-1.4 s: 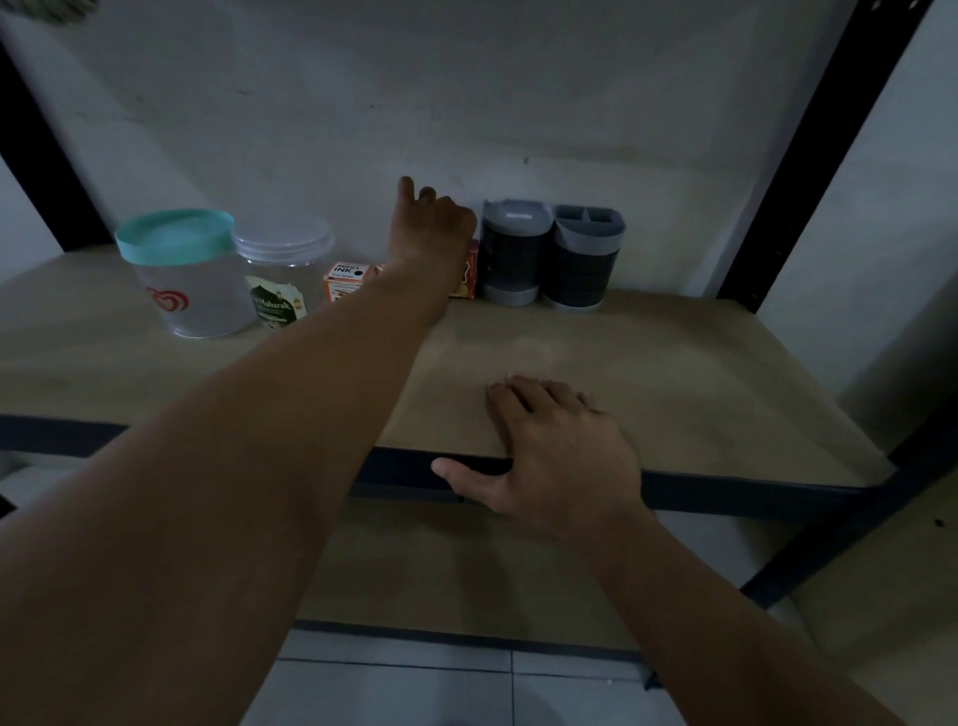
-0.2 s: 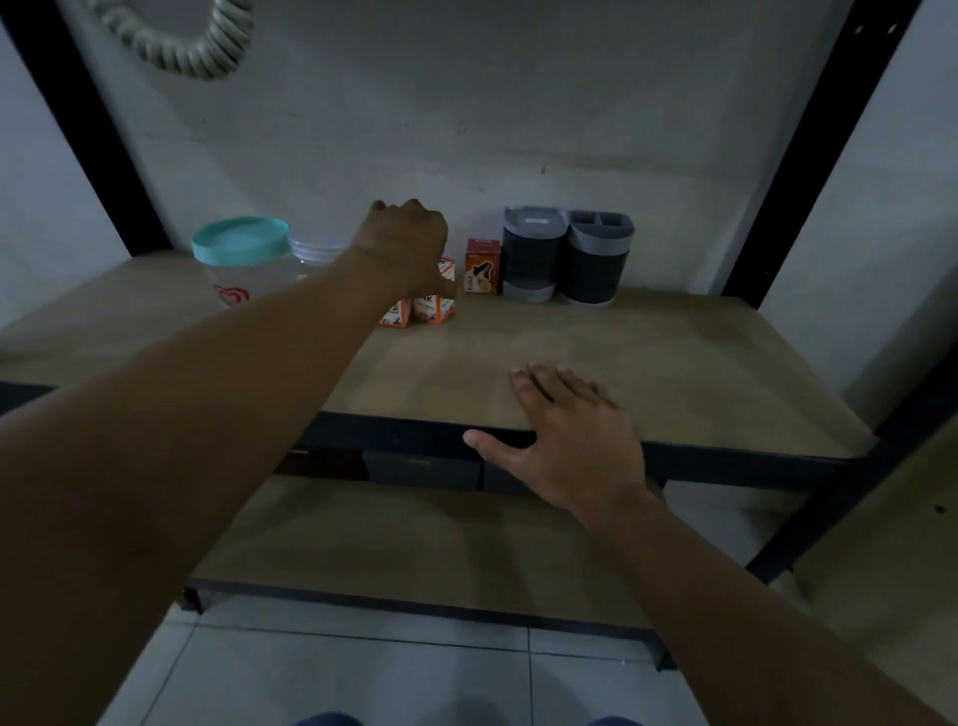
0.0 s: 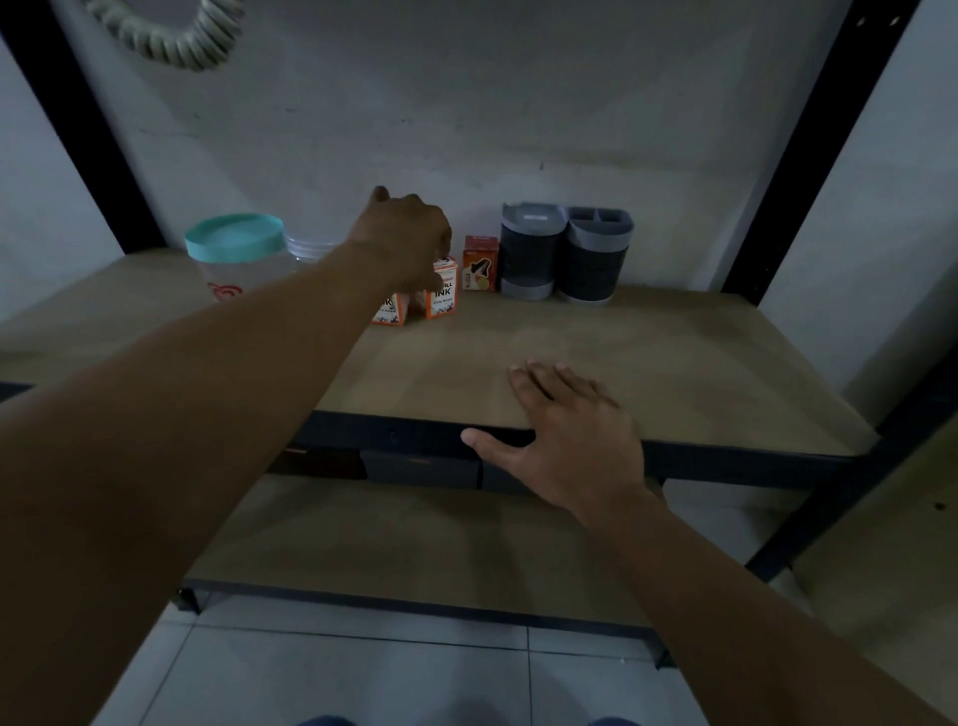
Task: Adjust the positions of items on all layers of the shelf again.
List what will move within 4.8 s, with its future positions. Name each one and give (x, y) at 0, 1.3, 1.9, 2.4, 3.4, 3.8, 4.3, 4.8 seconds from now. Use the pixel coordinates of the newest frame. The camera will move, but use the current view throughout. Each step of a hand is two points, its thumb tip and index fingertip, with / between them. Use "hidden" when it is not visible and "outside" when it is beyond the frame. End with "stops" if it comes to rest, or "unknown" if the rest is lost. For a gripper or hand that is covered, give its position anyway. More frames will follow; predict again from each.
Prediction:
orange and white refill ink box: (439, 289) (447, 264) stops
orange and white refill ink box: (389, 305) (389, 305) (389, 305) (389, 305) (401, 276) (411, 272) (418, 273) (419, 272)
left hand: (439, 280)/(438, 247) (437, 241)/(448, 234) (440, 261)/(442, 230) (386, 294)/(399, 238) (390, 260)/(395, 237) (398, 251)/(403, 229) (406, 247)/(410, 235) (405, 245)/(410, 233)
right hand: (470, 429)/(522, 376) (471, 428)/(523, 377) (472, 427)/(523, 376) (448, 424)/(495, 382) stops

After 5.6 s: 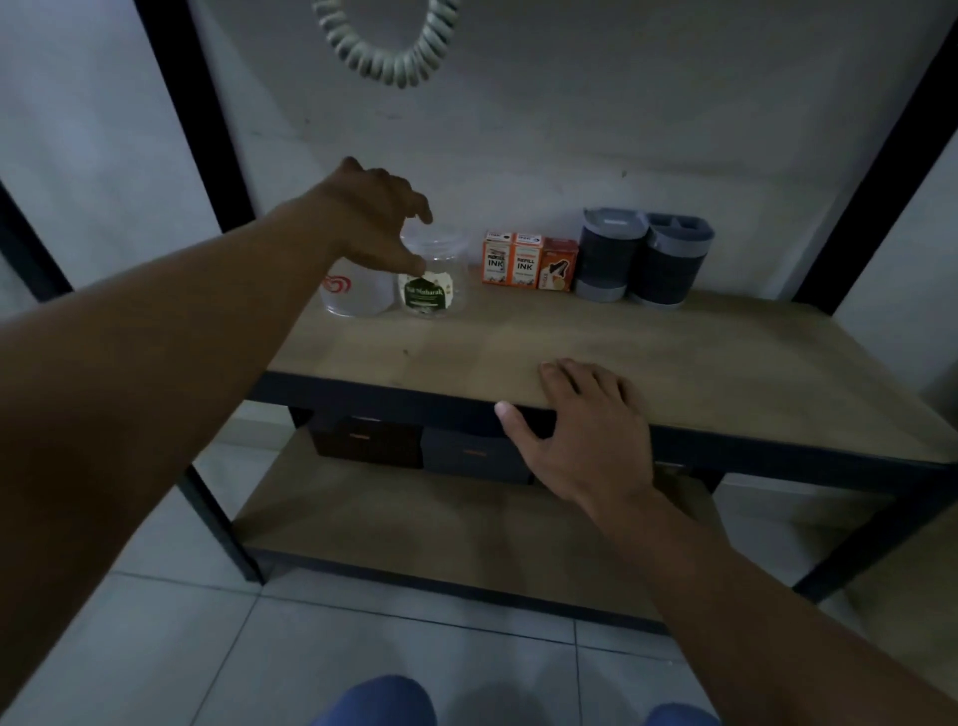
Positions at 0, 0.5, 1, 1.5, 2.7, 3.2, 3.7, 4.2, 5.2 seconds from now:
clear jar with green label: (431, 272) (433, 270) (445, 256) (452, 248) stops
plastic tub with teal lid: (358, 284) (358, 284) (358, 284) (358, 284) (358, 284) (368, 255) (386, 241) (394, 235) (389, 232)
left hand: (428, 262)/(427, 209) (440, 274)/(441, 215) (450, 257)/(453, 200) (447, 250)/(455, 196) (332, 286)/(326, 220) (361, 281)/(358, 223) (375, 262)/(370, 210) (383, 253)/(375, 204) (345, 312)/(341, 302)
right hand: (506, 401)/(548, 373) (475, 398)/(519, 365) (476, 400)/(523, 368) (475, 399)/(524, 367) (418, 395)/(466, 372) (404, 395)/(450, 361) (406, 396)/(453, 361) (406, 398)/(453, 360) (407, 396)/(444, 353)

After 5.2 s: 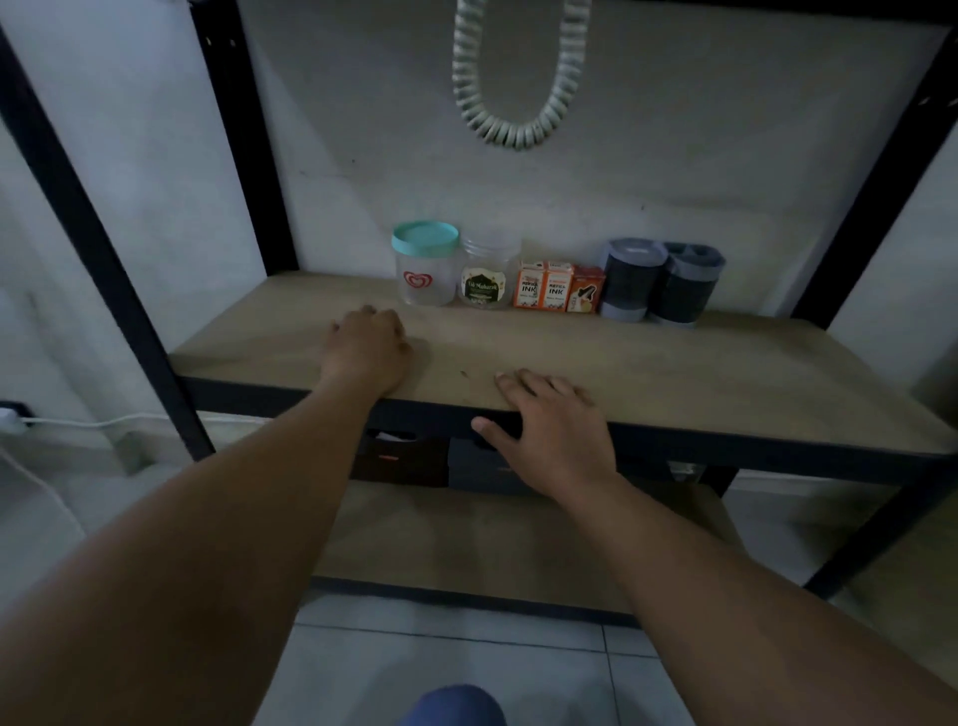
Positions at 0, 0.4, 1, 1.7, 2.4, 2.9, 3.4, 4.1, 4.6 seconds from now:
left hand: (403, 339)/(395, 330) (500, 358)/(487, 341) outside outside outside outside outside outside outside
right hand: (478, 415)/(502, 374) (573, 332)/(596, 365) outside outside outside outside outside outside outside

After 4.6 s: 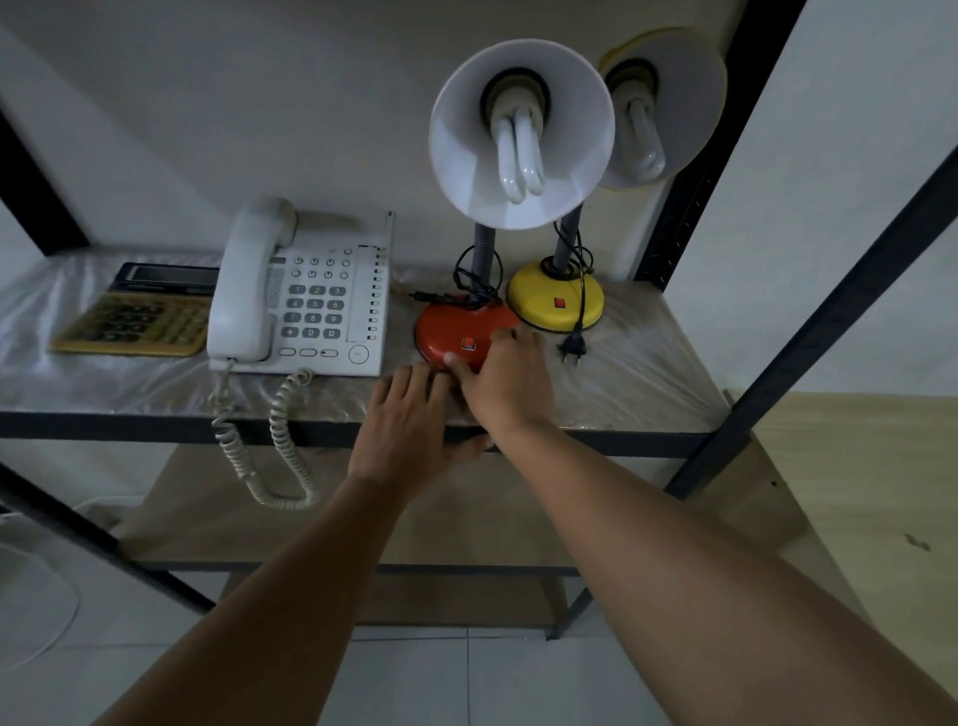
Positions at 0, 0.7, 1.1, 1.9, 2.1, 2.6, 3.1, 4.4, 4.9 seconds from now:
red desk lamp: (467, 332) (457, 305) (453, 293) stops
left hand: (488, 433)/(441, 379) (491, 433)/(447, 381) (492, 434)/(456, 373) (489, 436)/(454, 380) (455, 435)/(446, 383) (199, 400)/(194, 370) (186, 419)/(188, 396) (199, 413)/(192, 372) (213, 422)/(189, 372)
right hand: (448, 349)/(491, 339) (442, 322)/(479, 311) (438, 307)/(474, 297) (456, 338)/(472, 317) (452, 364)/(469, 340) (323, 377)/(350, 334) (206, 379)/(229, 325) (244, 363)/(221, 294) (258, 341)/(229, 283)

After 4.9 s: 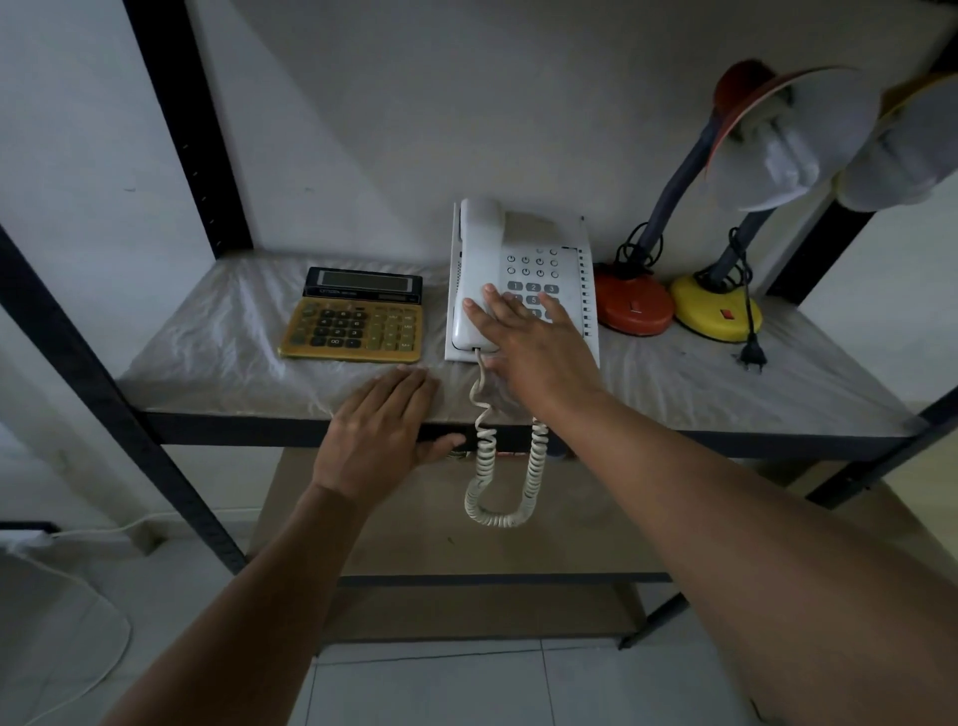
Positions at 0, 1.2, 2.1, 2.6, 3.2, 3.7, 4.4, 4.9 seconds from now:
yellow and black calculator: (355, 317) (355, 317) (355, 317) (355, 317) (355, 317) (355, 317) (354, 315) (371, 303)
left hand: (456, 427)/(418, 377) (456, 430)/(417, 379) (457, 431)/(420, 382) (457, 432)/(418, 383) (458, 431)/(419, 385) (421, 424)/(409, 392) (407, 363)/(309, 302) (426, 344)/(330, 283)
right hand: (488, 347)/(468, 288) (512, 381)/(514, 355) (535, 421)/(538, 408) (540, 260)/(546, 246) (519, 350)/(513, 298) (434, 406)/(427, 365) (411, 419)/(441, 388) (413, 419)/(442, 386)

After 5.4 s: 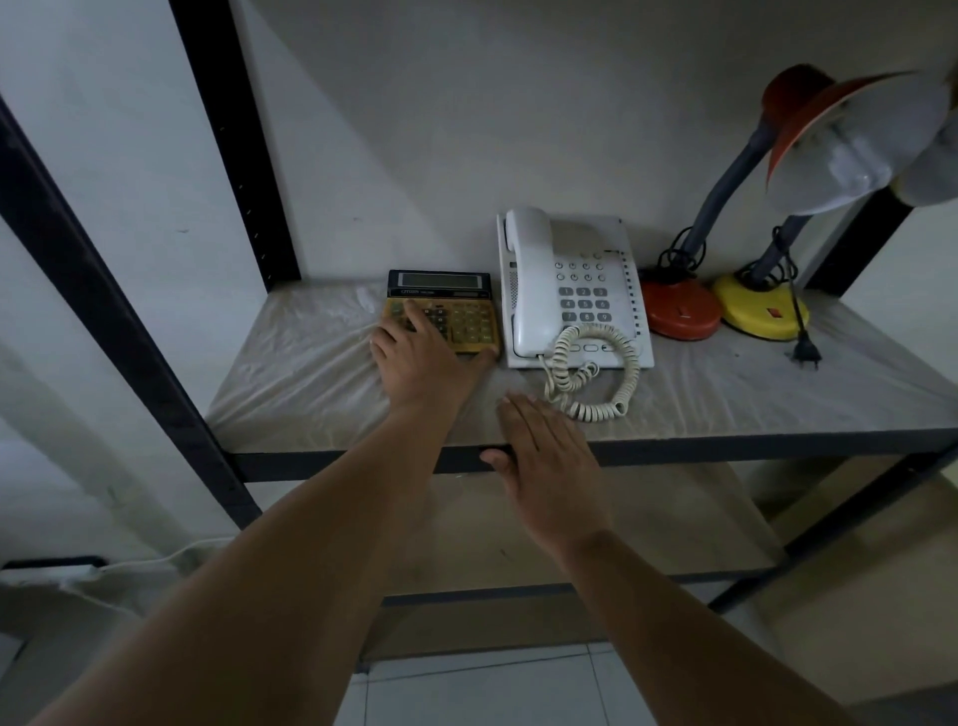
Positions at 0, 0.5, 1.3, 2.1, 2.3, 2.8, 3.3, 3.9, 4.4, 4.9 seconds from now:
yellow and black calculator: (440, 313) (442, 304) (442, 305) (438, 282) (438, 282) (438, 282) (438, 282) (438, 282) hidden hidden
left hand: (498, 349)/(402, 301) (496, 339)/(407, 298) (499, 341)/(410, 303) (443, 407)/(403, 400) (475, 377)/(434, 370) outside outside outside outside outside
right hand: (490, 442)/(511, 405) (491, 442)/(512, 404) (490, 442)/(512, 403) (503, 438)/(515, 403) (561, 401)/(568, 369) outside outside outside outside outside

